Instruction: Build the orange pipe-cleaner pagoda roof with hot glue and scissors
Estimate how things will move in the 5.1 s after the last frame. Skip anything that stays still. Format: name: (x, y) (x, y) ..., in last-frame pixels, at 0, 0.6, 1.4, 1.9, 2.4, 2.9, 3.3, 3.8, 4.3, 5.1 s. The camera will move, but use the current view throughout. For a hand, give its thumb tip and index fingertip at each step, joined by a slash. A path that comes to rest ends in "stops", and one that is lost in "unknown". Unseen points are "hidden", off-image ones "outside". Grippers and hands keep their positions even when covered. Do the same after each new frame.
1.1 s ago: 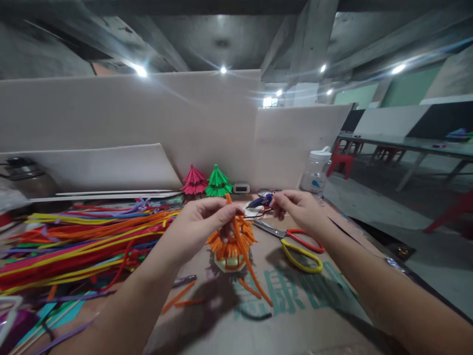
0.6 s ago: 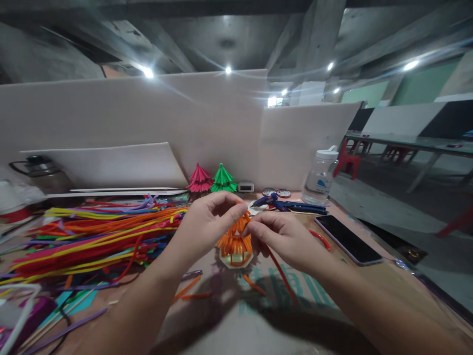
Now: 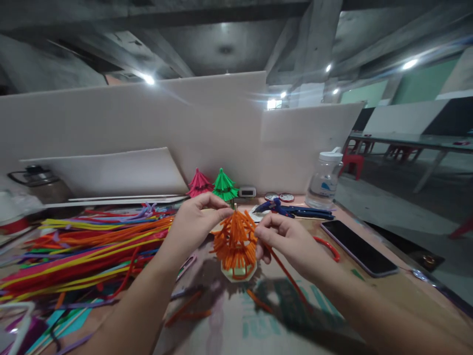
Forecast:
long orange pipe cleaner: (276, 257) (278, 263) (286, 279) (287, 282) (273, 283) (260, 294) (261, 294) (260, 293) (260, 291) (263, 295)
left hand: (233, 209)/(224, 212) (232, 206)/(221, 210) (237, 209)/(238, 213) (240, 212)/(238, 215) stops
right hand: (253, 228)/(261, 237) (249, 214)/(257, 225) (248, 230)/(256, 241) (247, 229)/(254, 241) (255, 250)/(260, 259) (241, 253)/(254, 271) (240, 249)/(253, 265) stops

